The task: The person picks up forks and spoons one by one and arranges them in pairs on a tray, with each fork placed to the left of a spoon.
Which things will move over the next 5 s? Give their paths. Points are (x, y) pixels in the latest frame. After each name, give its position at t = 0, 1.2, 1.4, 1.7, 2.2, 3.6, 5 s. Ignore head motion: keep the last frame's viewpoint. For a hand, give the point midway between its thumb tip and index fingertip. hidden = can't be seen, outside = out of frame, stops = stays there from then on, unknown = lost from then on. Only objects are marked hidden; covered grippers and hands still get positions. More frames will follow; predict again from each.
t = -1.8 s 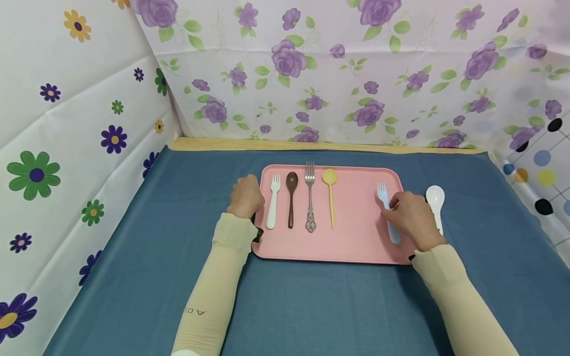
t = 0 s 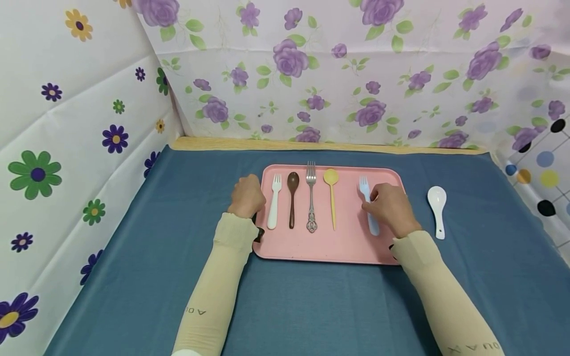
light blue plastic fork: (369, 205) (357, 202) stops
right hand: (361, 204) (352, 202) (350, 202) (349, 202) (348, 203) (350, 204) (357, 203)

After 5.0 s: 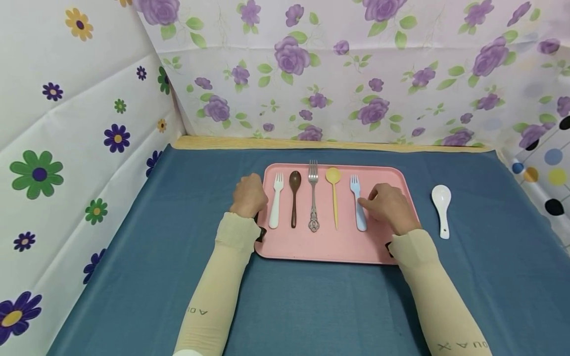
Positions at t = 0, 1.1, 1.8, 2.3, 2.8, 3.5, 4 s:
right hand: (360, 202) (382, 199) (402, 199) (416, 202) (426, 203) (434, 208) (437, 214)

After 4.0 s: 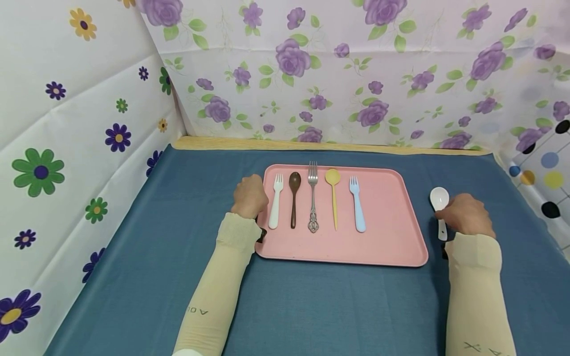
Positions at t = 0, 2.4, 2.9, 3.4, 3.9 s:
white ceramic soup spoon: (440, 205) hidden (433, 204) (430, 203) (428, 201)

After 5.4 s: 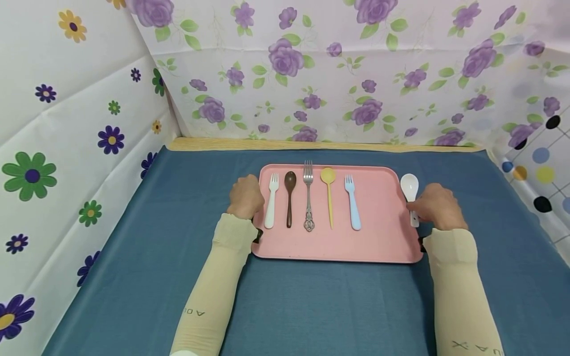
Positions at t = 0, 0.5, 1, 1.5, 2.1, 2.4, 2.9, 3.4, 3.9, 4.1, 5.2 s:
white ceramic soup spoon: (411, 196) (407, 196) (404, 195) (399, 195) (394, 195) (392, 195) (388, 195) (385, 196) (382, 196) stops
right hand: (406, 208) (401, 207) (397, 209) (394, 209) (391, 209) (388, 209) (384, 208) (381, 207) (379, 208) stops

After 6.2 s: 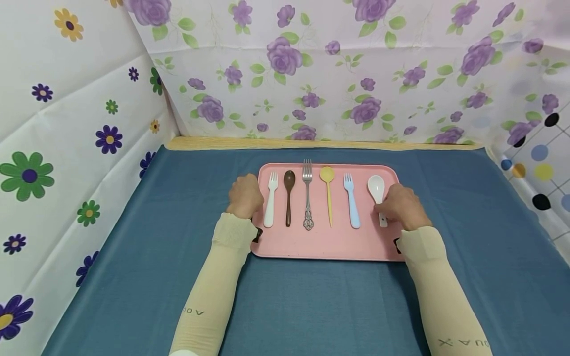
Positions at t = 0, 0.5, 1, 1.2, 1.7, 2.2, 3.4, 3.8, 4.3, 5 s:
right hand: (377, 211) (376, 211) (376, 211) (376, 211) (376, 212) (376, 211) (361, 203) (352, 206) (349, 209) (352, 210)

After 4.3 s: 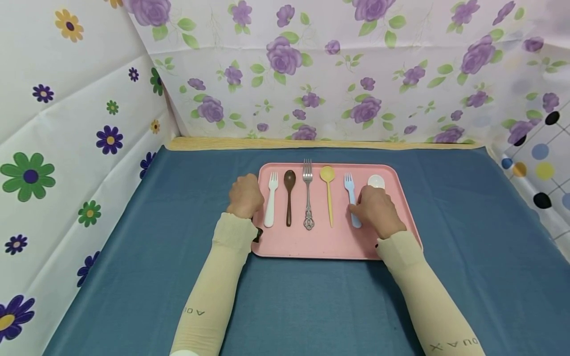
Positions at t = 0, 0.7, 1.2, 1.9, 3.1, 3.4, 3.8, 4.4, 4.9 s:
light blue plastic fork: (353, 201) (355, 201) (360, 201) (361, 201) (359, 179) stops
right hand: (349, 209) (352, 210) (357, 208) (359, 208) (345, 202) (338, 202) (331, 203) stops

